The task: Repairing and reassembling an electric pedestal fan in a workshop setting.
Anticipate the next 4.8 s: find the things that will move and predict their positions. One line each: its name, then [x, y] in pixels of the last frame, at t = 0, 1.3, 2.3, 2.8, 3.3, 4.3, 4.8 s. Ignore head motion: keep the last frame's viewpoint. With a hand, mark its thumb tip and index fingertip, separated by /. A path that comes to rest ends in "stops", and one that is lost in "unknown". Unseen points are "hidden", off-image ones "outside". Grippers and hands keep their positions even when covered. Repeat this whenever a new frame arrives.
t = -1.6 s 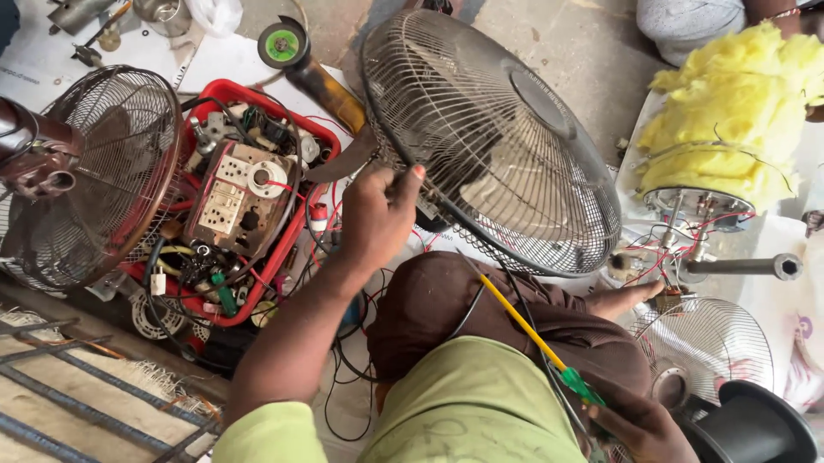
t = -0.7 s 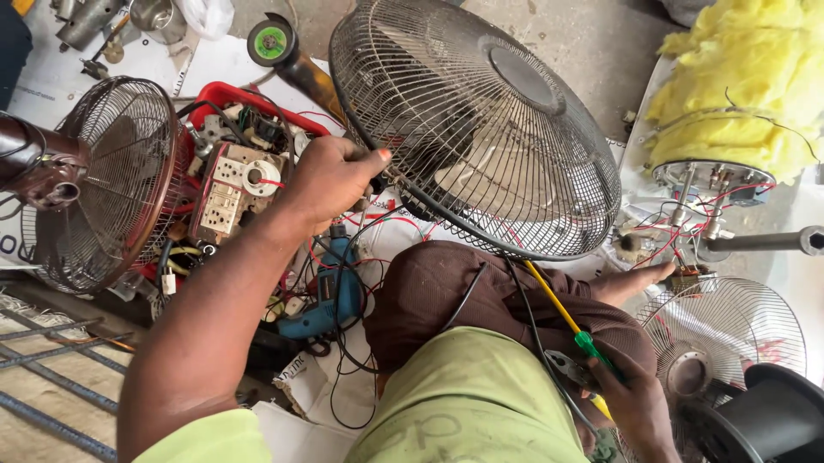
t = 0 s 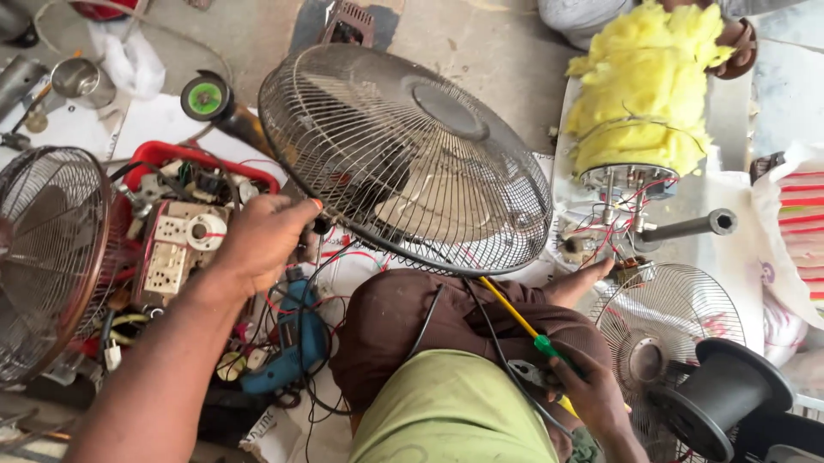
yellow screwdriver with green handle: [530, 331] [529, 322] hidden [576, 317] [521, 295] [519, 313] [523, 314]
domed front fan grille with black rim: [412, 154] [403, 159] [404, 166] [409, 165] [402, 165] stops
beige three-blade fan propeller: [406, 170] [390, 179] [391, 183] [399, 183] [393, 182] stops
fan motor body with rear wire grille: [380, 183] [368, 199] [366, 199] [371, 198] stops
left hand: [317, 202]/[317, 224] [325, 193]/[320, 224] [327, 202]/[325, 219] [333, 198]/[337, 210] [356, 230]/[330, 191] [351, 226]/[337, 200] [358, 232]/[341, 204]

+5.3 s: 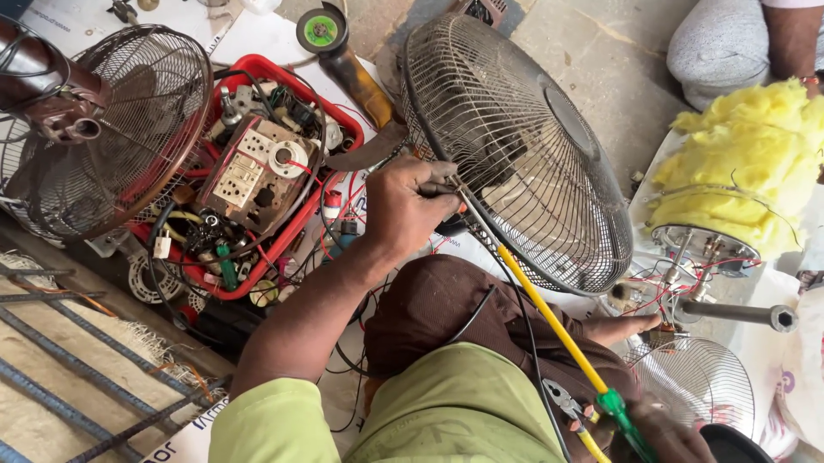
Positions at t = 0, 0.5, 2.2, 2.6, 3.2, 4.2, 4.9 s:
yellow screwdriver with green handle: [566, 341] [569, 336] [600, 381] [579, 366] [550, 345] stops
left hand: [459, 198]/[452, 166] [459, 201]/[454, 169] [455, 203]/[454, 167] [452, 200]/[448, 116] [454, 200]/[438, 117] [460, 196]/[444, 100] [466, 205]/[437, 112]
right hand: [631, 409]/[638, 397] [652, 413]/[642, 381] [673, 450]/[671, 414] unknown

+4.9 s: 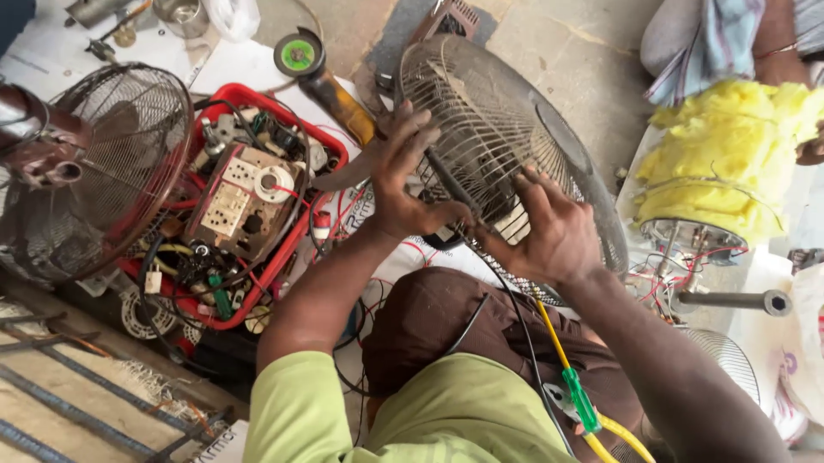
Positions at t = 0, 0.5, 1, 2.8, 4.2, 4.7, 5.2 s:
yellow screwdriver with green handle: [558, 347] [558, 347] [558, 347] [558, 347] [681, 418] [621, 414] [566, 411]
domed front fan grille with black rim: [521, 161] [538, 151] [549, 148] [624, 91] hidden hidden hidden
beige three-blade fan propeller: [496, 180] [492, 179] [497, 170] [467, 180] [485, 173] [470, 165] [478, 171]
left hand: [469, 218]/[435, 129] [477, 154]/[413, 98] [433, 147]/[385, 111] [329, 244]/[295, 207] [523, 187]/[495, 151] [491, 170]/[479, 168] [497, 173]/[488, 169]
right hand: [483, 228]/[520, 177] [491, 215]/[511, 185] [514, 235]/[536, 159] unknown

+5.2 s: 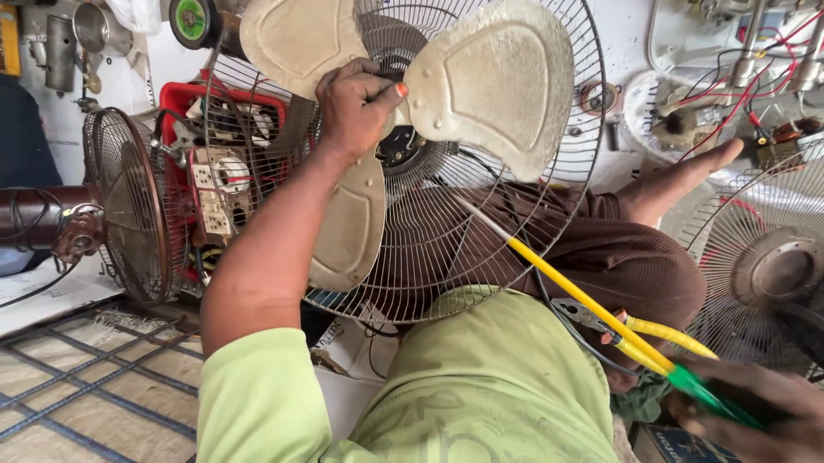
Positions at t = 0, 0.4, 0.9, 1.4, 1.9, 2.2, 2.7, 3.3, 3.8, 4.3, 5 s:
yellow screwdriver with green handle: [612, 322] [543, 249] [552, 226] [510, 210] [509, 211] [511, 212] [517, 215] [572, 162] [577, 139] [598, 145] [576, 171]
beige three-blade fan propeller: [380, 103] [377, 80] [375, 72] [368, 71] [374, 71] [376, 76] [383, 88] [373, 88] [376, 105] [381, 112] [373, 89]
fan motor body with rear wire grille: [393, 139] [397, 130] [400, 116] [395, 113] [397, 114] [399, 118] [402, 127] [408, 116] [410, 118] [419, 127] [405, 118]
left hand: [404, 92]/[394, 92] [397, 72]/[389, 66] [393, 50]/[374, 76] [391, 49]/[368, 75] [396, 52]/[373, 75] [398, 55]/[384, 72] [401, 69]/[394, 79] [389, 51]/[387, 63] [381, 63]/[382, 81] [396, 72]/[394, 90] [382, 62]/[381, 75]
right hand: [700, 421]/[691, 370] [614, 327]/[606, 288] [608, 294]/[601, 257] [562, 256]/[544, 245] [565, 255]/[543, 264] [564, 255]/[542, 256] [557, 261]/[562, 287] [646, 179]/[679, 172] [751, 147]/[725, 150] [801, 151]/[743, 182] [660, 199]/[659, 191]

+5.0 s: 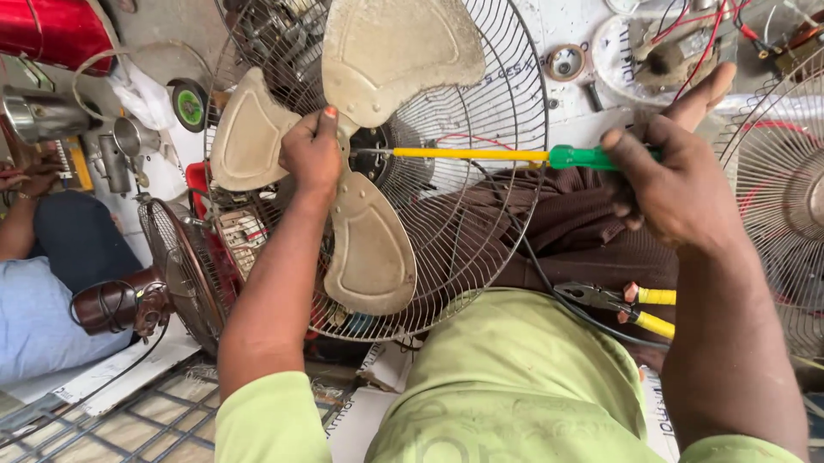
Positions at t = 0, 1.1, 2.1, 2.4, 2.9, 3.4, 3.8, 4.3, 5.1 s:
yellow screwdriver with green handle: [509, 154] [502, 185] [505, 191] [503, 193] [502, 199] [504, 194] [501, 202] [506, 196] [497, 209]
left hand: [331, 110]/[336, 120] [336, 162]/[326, 162] [329, 145]/[327, 142] [331, 144]/[330, 140] [335, 145]/[332, 141] [333, 146]/[321, 130] [334, 149]/[328, 137] [334, 146]/[327, 131] [332, 142]/[327, 131]
right hand: [613, 152]/[613, 143] [589, 224]/[569, 200] [578, 219]/[572, 205] [579, 216]/[573, 205] [581, 206]/[573, 220] [572, 218]/[563, 208] [571, 211]/[565, 230] [569, 223]/[568, 204] [560, 224]/[553, 248]

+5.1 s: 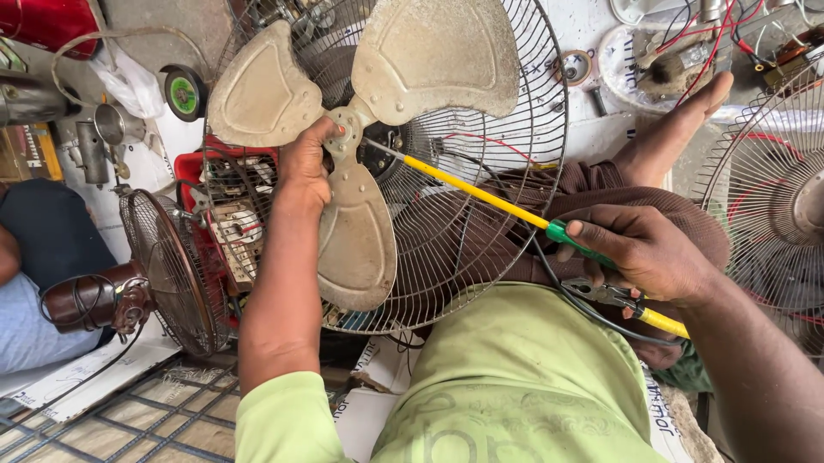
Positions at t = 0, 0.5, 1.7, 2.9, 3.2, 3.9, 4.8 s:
yellow screwdriver with green handle: [505, 206] [505, 210] [514, 216] [522, 218] [521, 206] [675, 147] [627, 163]
beige three-blade fan propeller: [341, 130] [344, 130] [355, 138] [358, 142] [333, 131] [273, 173] [341, 151]
left hand: [338, 128]/[332, 117] [341, 129]/[336, 119] [352, 137]/[333, 114] [343, 140]/[339, 126] [318, 133]/[313, 119] [252, 184]/[268, 166] [352, 209]/[340, 182]
right hand: [568, 224]/[558, 248] [572, 227]/[560, 252] [575, 219]/[571, 259] [576, 250]/[575, 253] [587, 248]/[587, 220] [691, 216]/[704, 199] [491, 261]/[482, 227]

